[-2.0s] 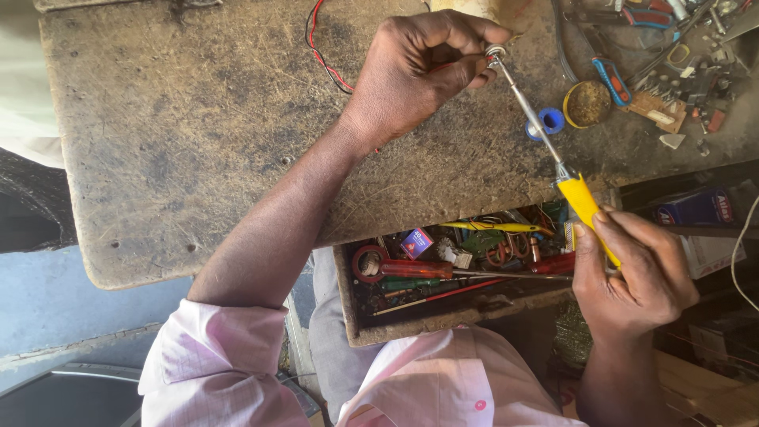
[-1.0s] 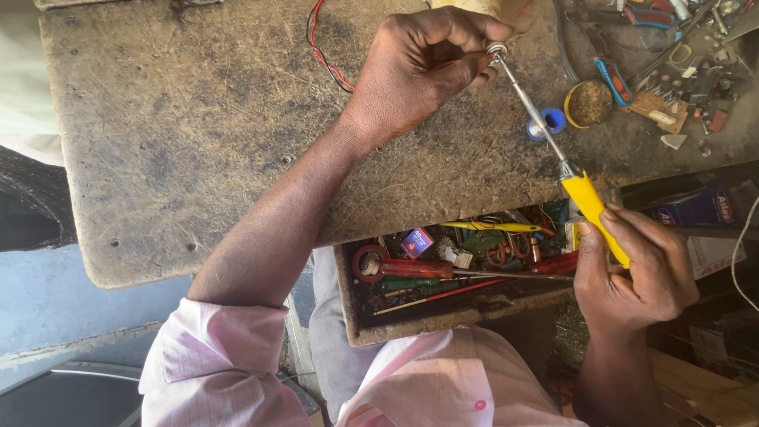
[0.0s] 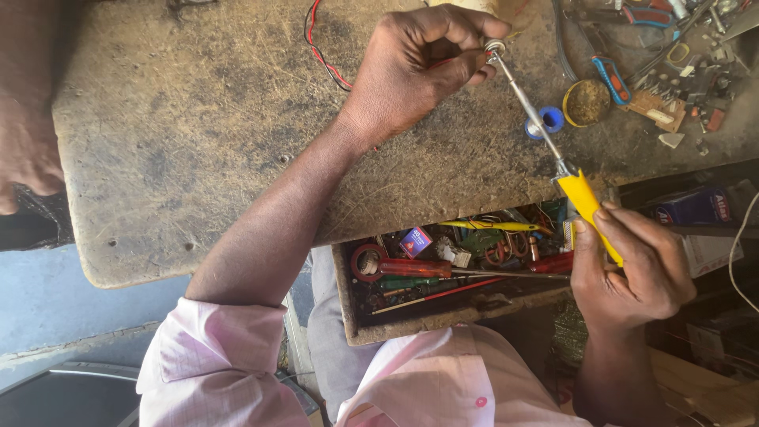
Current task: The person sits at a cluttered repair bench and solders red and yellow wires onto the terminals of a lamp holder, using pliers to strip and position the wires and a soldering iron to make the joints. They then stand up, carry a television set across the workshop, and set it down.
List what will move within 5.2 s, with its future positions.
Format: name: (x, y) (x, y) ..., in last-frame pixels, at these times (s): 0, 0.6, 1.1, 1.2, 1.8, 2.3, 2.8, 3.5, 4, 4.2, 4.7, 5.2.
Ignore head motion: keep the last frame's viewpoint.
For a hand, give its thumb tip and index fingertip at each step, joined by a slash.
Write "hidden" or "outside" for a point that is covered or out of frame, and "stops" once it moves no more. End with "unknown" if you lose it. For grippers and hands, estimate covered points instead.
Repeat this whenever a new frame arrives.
yellow-handled soldering iron: (567, 177) (562, 176) (563, 176) (563, 177) (565, 178) (576, 178) (577, 178) (589, 179) outside outside (750, 118) (758, 115)
twisted red and black wire: (313, 49) (313, 49) (314, 49) (313, 49) (313, 49) (314, 49) (314, 48) (314, 47) (334, 48) (339, 46) (324, 55) (320, 53)
left hand: (480, 58)/(481, 59) (478, 57)/(480, 58) (478, 57)/(482, 56) (478, 57)/(484, 58) (482, 60)/(483, 61) (481, 63)/(485, 60) (479, 65)/(488, 62) (481, 61)/(484, 62) (473, 67)/(467, 70) (482, 68)/(478, 69) (476, 75)/(478, 66) (482, 83)/(487, 74)
right hand: (584, 220)/(603, 213) (579, 218)/(595, 210) (581, 216)/(597, 211) (582, 218)/(599, 210) (584, 222)/(607, 214) (589, 223)/(613, 219) (590, 224)/(614, 218) (606, 222)/(630, 214) outside outside (741, 160)/outside (575, 133)/(622, 79)

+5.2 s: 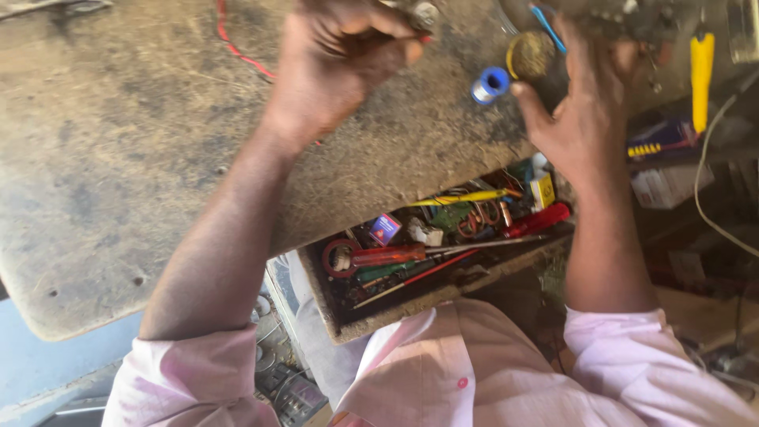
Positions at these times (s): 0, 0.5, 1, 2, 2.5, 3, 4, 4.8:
yellow-handled soldering iron: (702, 45) (702, 45) (702, 45) (702, 45) (702, 45) (700, 41) hidden (715, 299)
small round metal lamp holder: (423, 15) (424, 10) (426, 2) (422, 1) (422, 3) outside (422, 3) (420, 7)
twisted red and black wire: (231, 47) (223, 43) (227, 43) (227, 40) (226, 38) (222, 34) (227, 38) (229, 31)
round yellow flux tin: (530, 56) (532, 51) (455, 55) (454, 51) (550, 84) stops
left hand: (416, 51)/(418, 41) (422, 47)/(425, 44) (420, 46)/(428, 40) (422, 51)/(426, 38) (413, 41)/(422, 29) (414, 24)/(415, 17) (407, 15)/(412, 10) (402, 18)/(409, 12)
right hand: (527, 88)/(563, 23) (530, 75)/(561, 16) (440, 86)/(498, 20) (445, 80)/(496, 17) (529, 111)/(593, 59) (693, 109)/(684, 119) (728, 192)/(708, 180) (728, 246)/(729, 248)

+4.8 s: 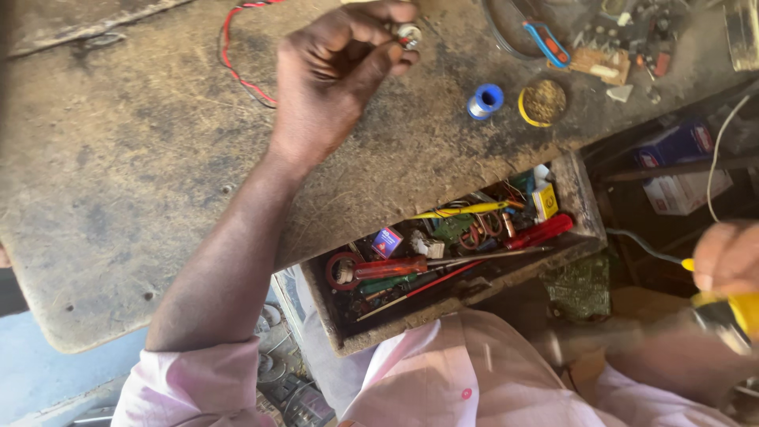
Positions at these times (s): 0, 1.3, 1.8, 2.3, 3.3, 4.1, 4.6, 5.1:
yellow-handled soldering iron: (717, 316) (536, 128) (532, 128) (519, 134) (514, 137) (514, 138) (521, 137) (526, 139)
right hand: (732, 260)/(733, 261) (579, 161)/(600, 152) (576, 162)/(592, 151) (553, 170)/(571, 160) (546, 171)/(564, 161) (547, 169)/(560, 165) (556, 167)/(574, 158) (562, 167)/(582, 157)

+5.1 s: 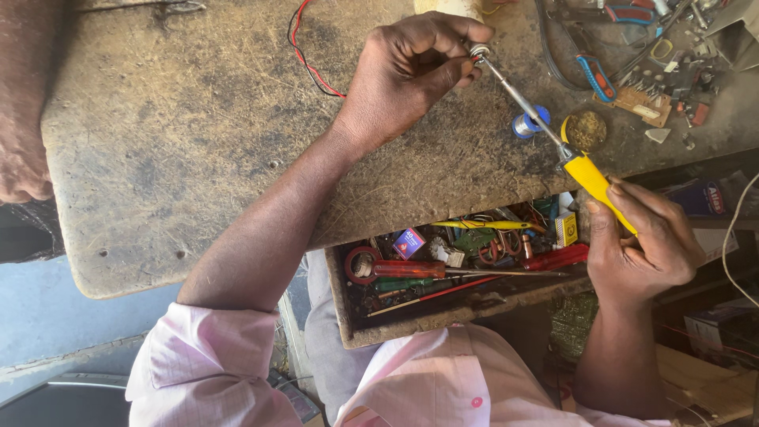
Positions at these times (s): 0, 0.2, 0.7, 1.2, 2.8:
yellow-handled soldering iron: (572, 160) (572, 161) (720, 139) (755, 139) (738, 108)
small round metal lamp holder: (479, 53) (479, 53) (480, 68) (473, 95) hidden
cream plastic housing: (447, 6) (447, 6) (447, 6) (447, 6) (646, 16)
left hand: (464, 62)/(467, 64) (464, 62)/(467, 64) (464, 74)/(464, 80) (457, 95)/(462, 102) unknown
right hand: (595, 195)/(618, 188) (594, 198)/(616, 191) (707, 198)/(733, 185) (753, 186)/outside (629, 40)/(658, 18)

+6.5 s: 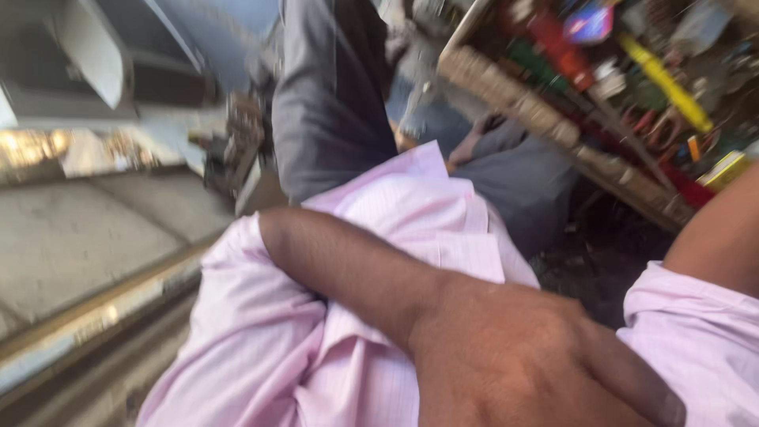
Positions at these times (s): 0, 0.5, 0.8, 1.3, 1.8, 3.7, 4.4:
left hand: (568, 393)/(615, 391) (247, 164)/(345, 155) outside outside outside unknown

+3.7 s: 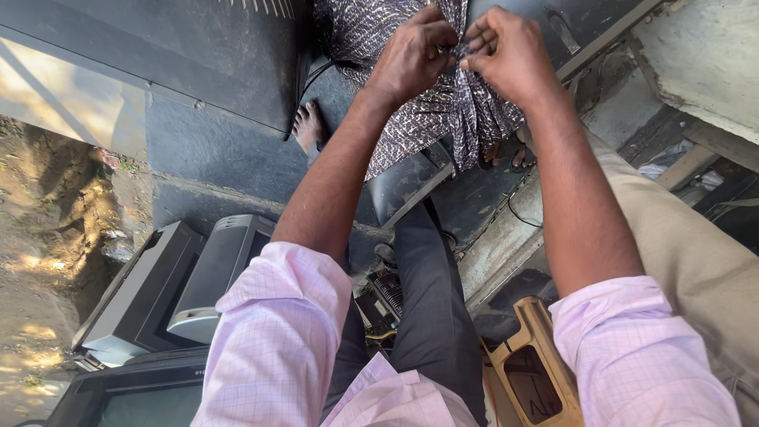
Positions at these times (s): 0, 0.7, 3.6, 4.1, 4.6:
black and white patterned cloth: (439, 95) (429, 88) (423, 100) (432, 103) (433, 104)
right hand: (424, 34)/outside (430, 29)/(458, 2) (520, 137)/(540, 120) (508, 86)/(536, 85) (516, 84)/(545, 86)

